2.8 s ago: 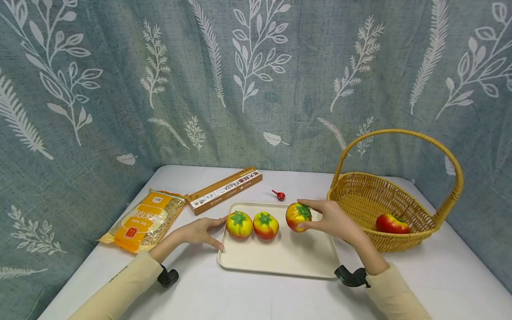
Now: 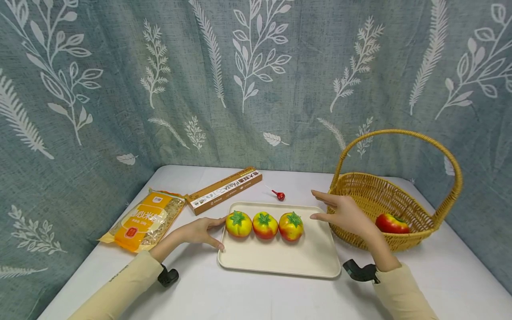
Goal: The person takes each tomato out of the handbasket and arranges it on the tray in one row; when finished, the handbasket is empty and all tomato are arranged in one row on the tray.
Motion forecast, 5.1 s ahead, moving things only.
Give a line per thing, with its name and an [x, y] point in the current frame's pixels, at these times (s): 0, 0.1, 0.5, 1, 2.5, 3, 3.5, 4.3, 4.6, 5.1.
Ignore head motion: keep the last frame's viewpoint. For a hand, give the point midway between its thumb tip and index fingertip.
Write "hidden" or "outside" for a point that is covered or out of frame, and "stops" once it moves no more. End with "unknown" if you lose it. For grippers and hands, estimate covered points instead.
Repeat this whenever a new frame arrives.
yellow-red tomato: [392, 226] [392, 226] [392, 226] [392, 226] [392, 226] [392, 226] [392, 226] [390, 226] [391, 224] [387, 211]
right hand: [315, 203] [317, 201] [329, 196] [347, 192] [380, 203] [384, 204] [389, 212] [386, 217] [386, 214] [379, 202]

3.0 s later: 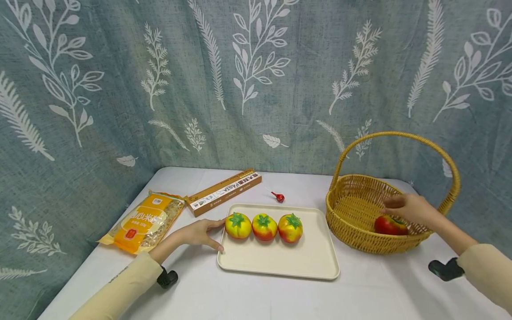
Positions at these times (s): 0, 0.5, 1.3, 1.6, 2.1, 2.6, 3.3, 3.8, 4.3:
yellow-red tomato: [391, 227] [391, 227] [388, 228] [390, 225] [386, 212] [375, 210] [358, 205] [342, 212] [326, 221]
right hand: [383, 205] [388, 213] [385, 219] [385, 215] [377, 204] [370, 201] [356, 198] [343, 204] [326, 212]

